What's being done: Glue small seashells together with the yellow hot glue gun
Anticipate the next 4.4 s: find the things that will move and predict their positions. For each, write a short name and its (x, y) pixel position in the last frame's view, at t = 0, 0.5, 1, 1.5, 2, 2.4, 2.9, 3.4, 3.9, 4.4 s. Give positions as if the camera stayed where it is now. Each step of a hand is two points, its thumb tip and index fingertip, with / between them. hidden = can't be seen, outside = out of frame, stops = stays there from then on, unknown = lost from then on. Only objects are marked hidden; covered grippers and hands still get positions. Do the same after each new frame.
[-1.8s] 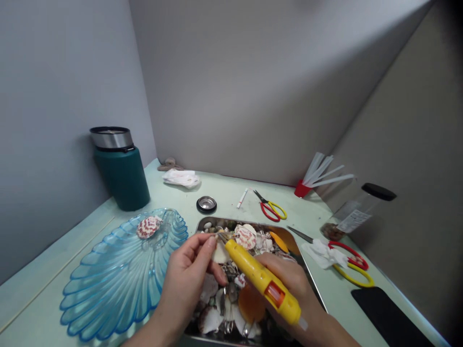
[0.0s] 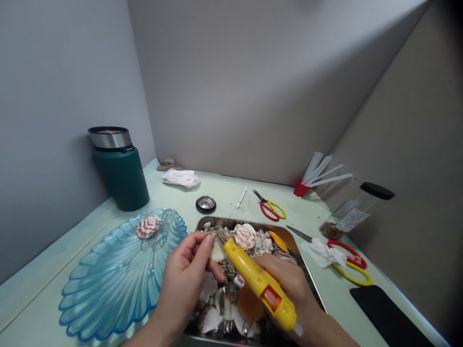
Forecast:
yellow hot glue gun: (258, 281) (262, 278) (259, 284) (260, 282) (259, 283) (263, 277) (262, 280) (265, 280) (263, 285) (274, 279)
left hand: (215, 236)/(216, 240) (214, 235)/(215, 240) (219, 238)/(220, 243) (214, 235)/(216, 240) (213, 235)/(215, 240) (214, 234)/(215, 238) (217, 238)/(219, 242) (218, 240)/(220, 240) (216, 241)/(219, 237) (214, 248)/(220, 235)
right hand: (251, 288)/(250, 279) (254, 284)/(253, 276) (251, 290)/(248, 280) (251, 288)/(251, 281) (253, 291)/(250, 280) (255, 283)/(254, 274) (254, 287)/(252, 280) (253, 287)/(252, 277) (252, 290)/(251, 280) (255, 282)/(257, 288)

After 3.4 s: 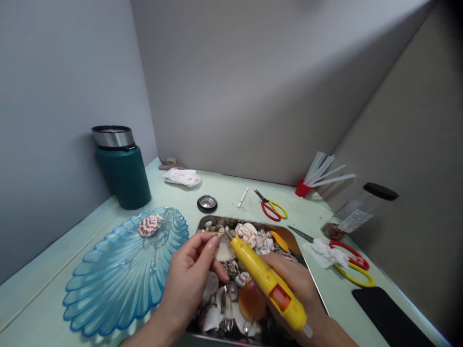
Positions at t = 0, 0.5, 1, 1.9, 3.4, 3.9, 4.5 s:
yellow hot glue gun: (266, 280) (264, 284) (275, 279) (279, 279) (277, 270) (275, 275) (282, 262)
white scallop shell: (224, 250) (222, 250) (220, 243) (224, 238) (219, 241) (222, 249) (227, 253)
left hand: (220, 239)/(222, 239) (218, 240)/(221, 236) (216, 247)/(221, 234) (200, 252)/(217, 237) (209, 240)/(215, 230) (217, 243)/(224, 237) (222, 242)/(225, 242)
right hand: (254, 286)/(253, 276) (253, 289)/(252, 280) (256, 281)/(258, 287) (254, 281)/(263, 292) (257, 272)/(267, 286) (256, 277)/(262, 288) (261, 264)/(265, 274)

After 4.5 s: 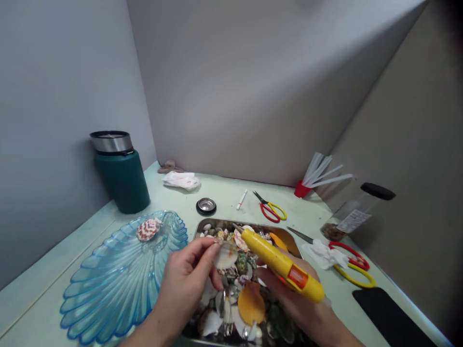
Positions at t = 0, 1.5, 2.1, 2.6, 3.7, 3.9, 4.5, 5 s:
yellow hot glue gun: (280, 264) (284, 265) (284, 263) (281, 264) (263, 279) (262, 283) (261, 284) (266, 281)
white scallop shell: (225, 256) (244, 273) (242, 276) (229, 256) (224, 255) (223, 257) (219, 253) (218, 247)
left hand: (219, 245)/(223, 245) (238, 266)/(245, 268) (235, 263)/(239, 271) (223, 244)/(225, 246) (219, 240)/(217, 246) (218, 240)/(218, 247) (216, 239)/(214, 245) (210, 236)/(210, 242)
right hand: (259, 267)/(263, 276) (263, 269)/(265, 279) (262, 267)/(264, 276) (260, 267)/(263, 276) (255, 284)/(253, 277) (253, 288)/(253, 283) (252, 289)/(254, 288) (257, 285)/(256, 280)

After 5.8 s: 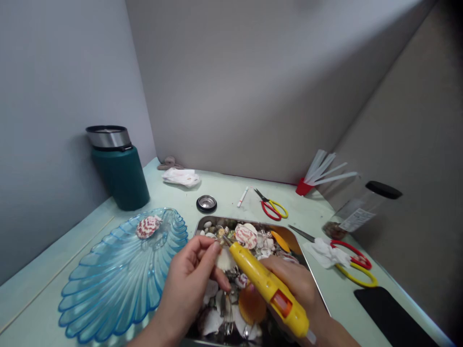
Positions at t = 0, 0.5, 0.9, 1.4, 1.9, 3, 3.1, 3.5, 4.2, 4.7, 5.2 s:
yellow hot glue gun: (267, 285) (268, 280) (266, 288) (268, 282) (269, 288) (272, 278) (285, 263) stops
white scallop shell: (225, 258) (224, 252) (223, 257) (223, 253) (224, 257) (224, 254) (231, 258) (244, 274) stops
left hand: (222, 243)/(220, 250) (219, 240)/(217, 244) (220, 242)/(218, 247) (218, 239)/(215, 245) (220, 244)/(219, 246) (218, 242)/(217, 248) (222, 247)/(221, 252) (239, 262)/(238, 271) (235, 260)/(237, 259) (236, 262)/(237, 262) (241, 264)/(240, 269)
right hand: (256, 288)/(256, 281) (258, 285)/(258, 279) (254, 288)/(255, 285) (258, 288)/(257, 277) (257, 287)/(256, 280) (260, 279)/(260, 276) (264, 265)/(266, 273) (265, 268)/(265, 277) stops

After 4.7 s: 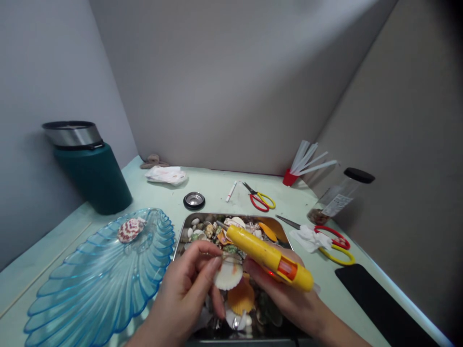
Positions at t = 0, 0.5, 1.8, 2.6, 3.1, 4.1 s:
yellow hot glue gun: (268, 256) (269, 253) (269, 251) (248, 278) (252, 273) (258, 266)
white scallop shell: (229, 274) (230, 271) (228, 270) (206, 253) (206, 250) (205, 245)
left hand: (220, 257)/(222, 258) (225, 259)/(225, 264) (221, 252)/(221, 263) (205, 238)/(205, 245) (199, 237)/(200, 244) (196, 235)/(196, 241)
right hand: (248, 263)/(249, 270) (249, 262)/(250, 270) (247, 260)/(251, 268) (240, 285)/(241, 276) (243, 279)/(243, 272) (246, 269)/(248, 268)

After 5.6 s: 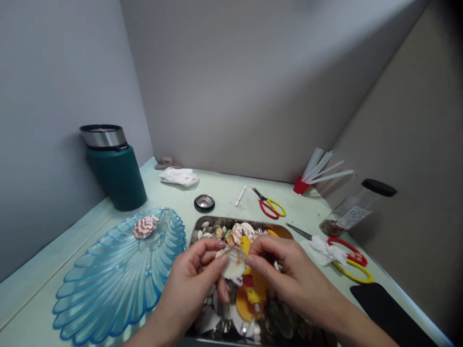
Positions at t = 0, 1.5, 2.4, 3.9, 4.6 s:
white scallop shell: (233, 264) (234, 268) (235, 268) hidden (238, 286)
right hand: (250, 256)/(257, 273) (250, 253)/(258, 269) (251, 255)/(258, 270) (327, 340)/(323, 340) (254, 279)/(254, 281)

